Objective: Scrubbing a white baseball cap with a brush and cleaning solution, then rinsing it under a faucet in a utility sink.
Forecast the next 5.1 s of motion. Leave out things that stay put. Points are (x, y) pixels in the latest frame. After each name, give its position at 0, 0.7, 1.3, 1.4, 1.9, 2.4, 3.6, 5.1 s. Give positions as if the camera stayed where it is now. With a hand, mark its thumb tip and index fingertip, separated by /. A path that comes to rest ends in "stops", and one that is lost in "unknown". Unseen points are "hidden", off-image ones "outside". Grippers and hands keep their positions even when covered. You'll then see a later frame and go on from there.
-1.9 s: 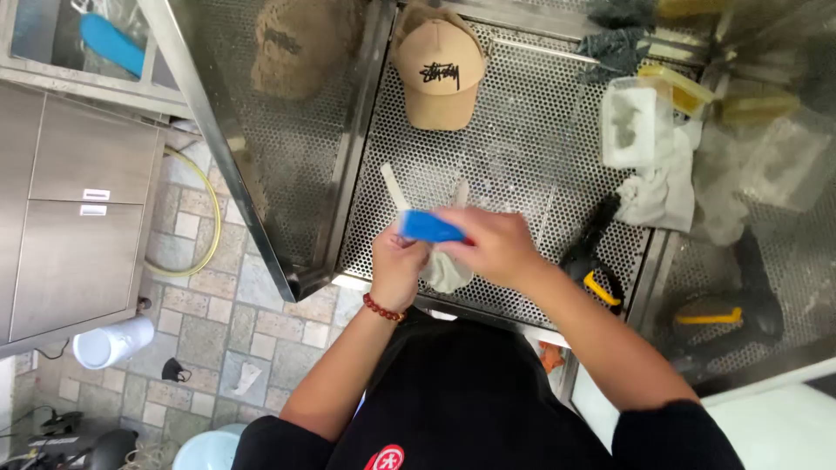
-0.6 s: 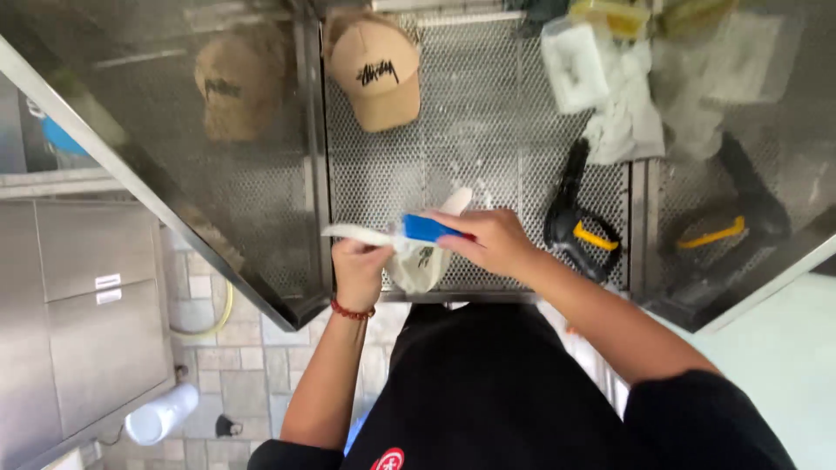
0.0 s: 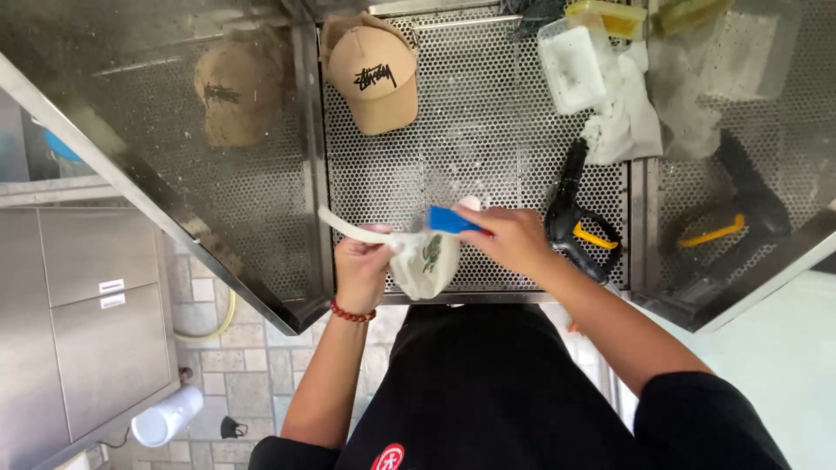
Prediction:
white baseball cap: (426, 260) (476, 222) (503, 204) (501, 192) (501, 194) (478, 225) (413, 195) (413, 207)
blue scrub brush with red handle: (456, 222) (476, 226) (488, 226) (460, 219) (484, 224) (525, 176) (503, 169) (514, 201)
left hand: (398, 245)/(393, 230) (387, 221)/(441, 196) (426, 201)/(481, 174) (440, 199)/(489, 177) (428, 199)/(481, 185) (407, 237)/(412, 215) (420, 215)/(445, 178) (391, 224)/(434, 191)
right hand: (459, 238)/(454, 207) (472, 244)/(476, 205) (483, 241)/(493, 205) (467, 243)/(476, 204) (484, 241)/(491, 206) (507, 193)/(516, 200) (496, 198)/(510, 152) (520, 170)/(548, 154)

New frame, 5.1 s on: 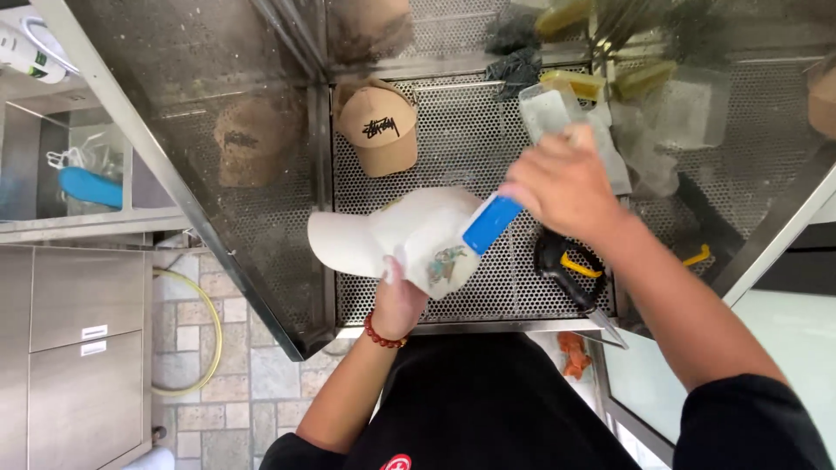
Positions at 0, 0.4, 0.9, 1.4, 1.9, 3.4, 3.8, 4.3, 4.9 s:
white baseball cap: (405, 239) (390, 226) (403, 226) (412, 230) (419, 222) (379, 262) (381, 282) stops
blue scrub brush with red handle: (491, 223) (435, 254) (457, 225) (462, 205) (480, 186) (514, 212) (488, 195) (440, 231) (481, 214)
left hand: (385, 253)/(424, 226) (396, 254)/(438, 218) (392, 255)/(435, 219) (383, 243)/(430, 208) (386, 233)/(431, 200) (398, 228)/(428, 202) (380, 238)/(412, 218) (386, 245)/(412, 221) (375, 247)/(408, 224)
right hand: (494, 197)/(516, 183) (466, 161)/(477, 176) (480, 159)/(491, 173) (478, 160)/(490, 173) (486, 162)/(490, 170) (507, 235)/(522, 234) (493, 189)/(510, 190) (480, 194)/(495, 196) (485, 200)/(503, 201)

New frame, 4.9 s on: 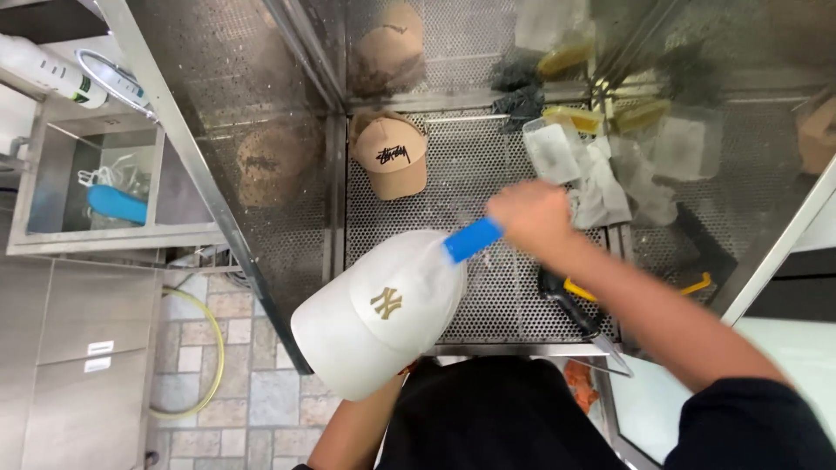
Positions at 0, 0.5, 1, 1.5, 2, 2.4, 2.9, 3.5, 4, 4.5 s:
white baseball cap: (383, 309) (382, 324) (403, 316) (415, 294) (416, 293) (419, 270) (415, 285) (385, 302) (394, 291) (409, 285)
blue scrub brush with red handle: (473, 239) (501, 213) (444, 282) (432, 298) (483, 184) (470, 318) (468, 388) (534, 283) (486, 265) (406, 291)
left hand: (376, 275)/(407, 253) (380, 287)/(405, 268) (400, 273)/(430, 249) (449, 271)/(440, 242) (451, 272)/(446, 247) (448, 279)/(444, 255) (360, 298)/(393, 257) (324, 322)/(355, 288) (344, 312)/(380, 275) (386, 314)/(415, 309)
right hand: (476, 226)/(493, 226) (516, 201)/(529, 203) (475, 232)/(489, 233) (465, 234)/(475, 237) (507, 190)/(517, 178) (444, 331)/(468, 312) (447, 358)/(471, 351) (510, 322)/(518, 286) (482, 248)/(509, 234) (391, 262)/(452, 234)

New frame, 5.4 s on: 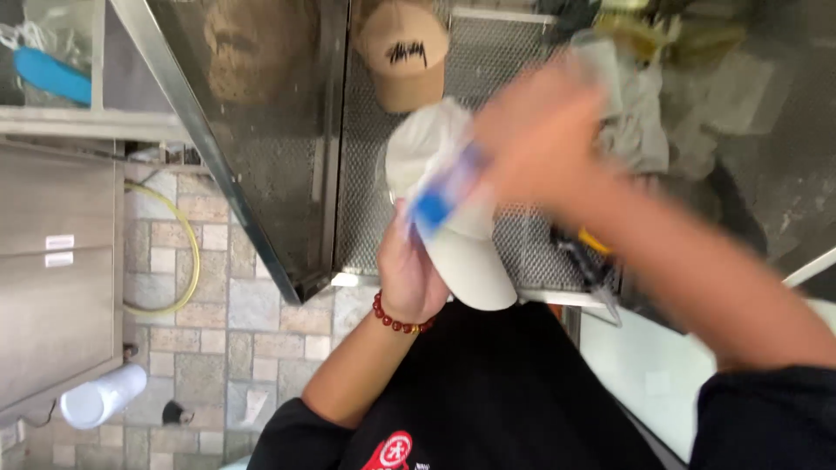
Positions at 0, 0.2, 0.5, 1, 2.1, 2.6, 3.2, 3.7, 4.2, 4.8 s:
white baseball cap: (447, 196) (447, 197) (447, 199) (444, 205) (447, 196) (454, 202) (460, 209) (449, 186) (458, 147) (484, 156)
blue scrub brush with red handle: (445, 191) (472, 146) (429, 195) (437, 199) (436, 194) (443, 206) (485, 213) (449, 232) (478, 222) (473, 206)
left hand: (400, 210)/(445, 192) (389, 207)/(439, 174) (358, 226)/(437, 192) (393, 240)/(440, 187) (435, 258)/(450, 194) (433, 255)/(449, 176) (424, 254)/(450, 164) (412, 219)/(431, 130) (416, 175)/(431, 111) (401, 167)/(455, 146)
right hand: (438, 175)/(498, 162) (460, 160)/(496, 136) (430, 161)/(498, 155) (442, 168)/(500, 172) (451, 186)/(505, 191) (453, 198)/(514, 197) (482, 212)/(542, 180) (455, 227)/(518, 210) (482, 250)/(489, 202) (475, 232)/(490, 194)

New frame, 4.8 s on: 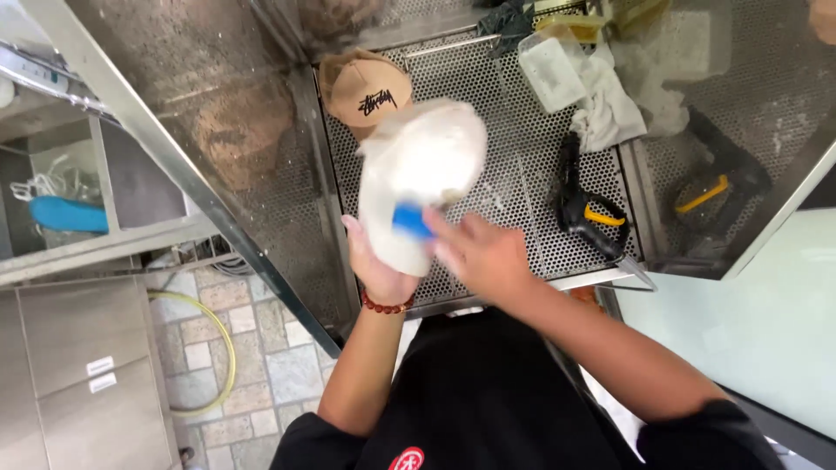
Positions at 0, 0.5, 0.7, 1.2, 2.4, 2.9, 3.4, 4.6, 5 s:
white baseball cap: (415, 176) (397, 150) (390, 149) (367, 147) (344, 143) (358, 139) (343, 133) (363, 200) (405, 224)
blue scrub brush with red handle: (415, 222) (410, 222) (389, 234) (359, 230) (368, 256) (351, 215) (382, 204) (486, 193) (491, 193)
left hand: (347, 215)/(390, 179) (320, 187)/(361, 149) (303, 177)/(350, 133) (278, 200)/(318, 145) (252, 217)/(296, 156) (304, 228)/(324, 177) (252, 230)/(299, 165) (264, 260)/(320, 200) (370, 227)/(412, 191)
right hand: (429, 244)/(423, 206) (420, 240)/(416, 203) (412, 238)/(405, 204) (395, 239)/(381, 209) (390, 262)/(378, 234) (378, 242)/(364, 206) (389, 241)/(380, 207) (491, 217)/(501, 185) (490, 218)/(500, 178)

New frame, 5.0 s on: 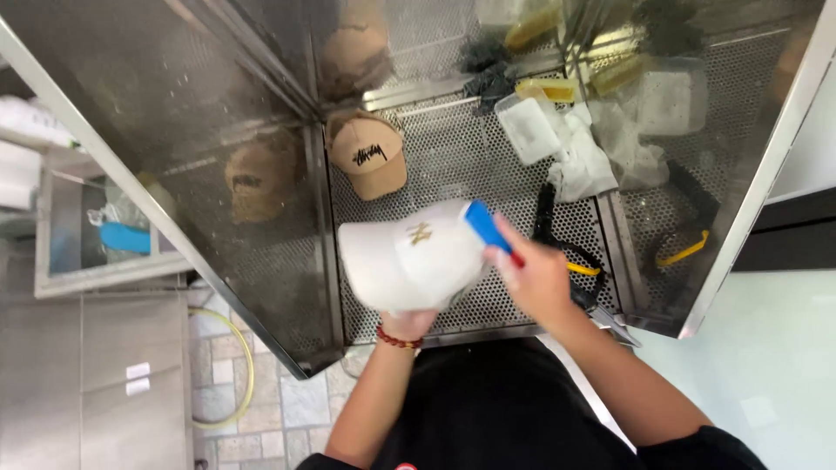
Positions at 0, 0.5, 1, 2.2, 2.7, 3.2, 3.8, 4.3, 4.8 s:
white baseball cap: (411, 257) (400, 249) (387, 253) (395, 257) (379, 257) (386, 256) (394, 258) (381, 283) (384, 243)
blue scrub brush with red handle: (489, 230) (467, 217) (434, 226) (447, 238) (447, 258) (422, 277) (467, 215) (514, 226) (438, 245)
left hand: (378, 258)/(420, 227) (407, 318)/(402, 241) (391, 313)/(395, 245) (335, 299)/(363, 241) (374, 275)/(399, 241) (351, 275)/(397, 231) (339, 280)/(382, 233) (317, 352)/(379, 265) (372, 285)/(393, 241)
right hand: (489, 253)/(497, 216) (456, 259)/(460, 225) (431, 266)/(431, 235) (450, 270)/(454, 233) (444, 234)/(473, 227) (434, 231)/(453, 238) (490, 178)/(496, 186) (531, 189)/(539, 201) (464, 200)/(474, 205)

